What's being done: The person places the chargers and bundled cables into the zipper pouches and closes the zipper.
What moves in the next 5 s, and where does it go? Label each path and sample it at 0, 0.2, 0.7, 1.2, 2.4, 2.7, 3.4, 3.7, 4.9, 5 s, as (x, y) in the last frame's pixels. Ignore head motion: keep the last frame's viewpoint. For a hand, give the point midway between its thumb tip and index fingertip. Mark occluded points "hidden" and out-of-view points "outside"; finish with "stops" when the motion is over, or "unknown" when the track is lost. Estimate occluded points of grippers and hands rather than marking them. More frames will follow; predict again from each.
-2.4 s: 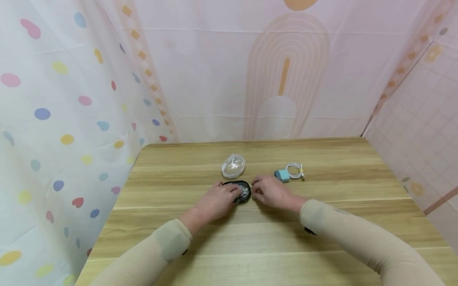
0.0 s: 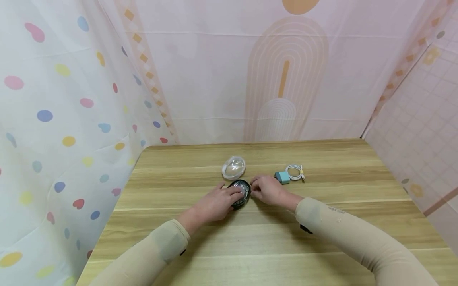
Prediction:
black zipper pouch: (238, 195) (238, 195) (238, 195) (237, 194) (230, 189) (230, 189) (230, 189) (226, 185) (220, 171) (219, 172)
left hand: (228, 201) (228, 201) (229, 201) (229, 202) (223, 199) (223, 198) (222, 198) (219, 194) (219, 159) (222, 157)
right hand: (240, 193) (240, 193) (241, 195) (243, 195) (244, 197) (243, 197) (243, 197) (244, 198) (247, 200) (247, 200)

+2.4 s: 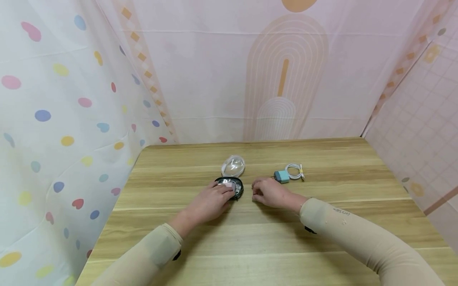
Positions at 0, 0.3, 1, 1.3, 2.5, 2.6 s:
black zipper pouch: (229, 188) (230, 188) (229, 188) (225, 184) (220, 171) (218, 172)
left hand: (223, 198) (223, 198) (222, 197) (219, 193) (219, 159) (222, 157)

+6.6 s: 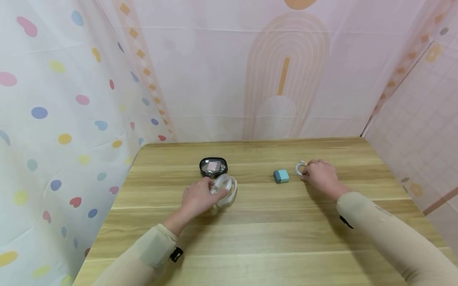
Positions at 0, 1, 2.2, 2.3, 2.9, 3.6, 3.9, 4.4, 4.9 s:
coiled white cable: (303, 168) (296, 154) (239, 190) (238, 190) (232, 197) (231, 200) (230, 201) (229, 201) (233, 200)
right hand: (290, 176) (288, 158) (235, 190) (235, 191) (229, 193) (229, 200) (228, 204) (225, 204) (234, 200)

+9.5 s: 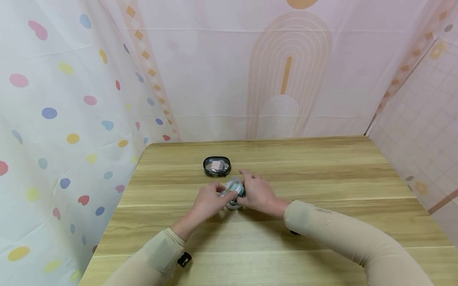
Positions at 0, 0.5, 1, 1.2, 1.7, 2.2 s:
right hand: (228, 183) (229, 187) (235, 187) (234, 190) (236, 192) (234, 177)

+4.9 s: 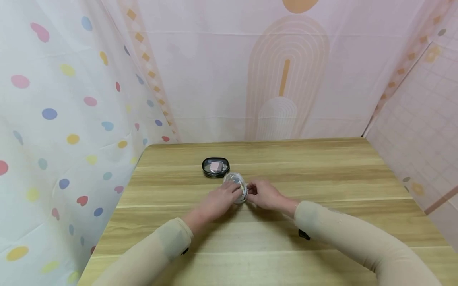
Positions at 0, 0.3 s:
white clear zipper pouch: (235, 188) (239, 179)
left hand: (227, 195) (232, 187)
right hand: (236, 192) (240, 184)

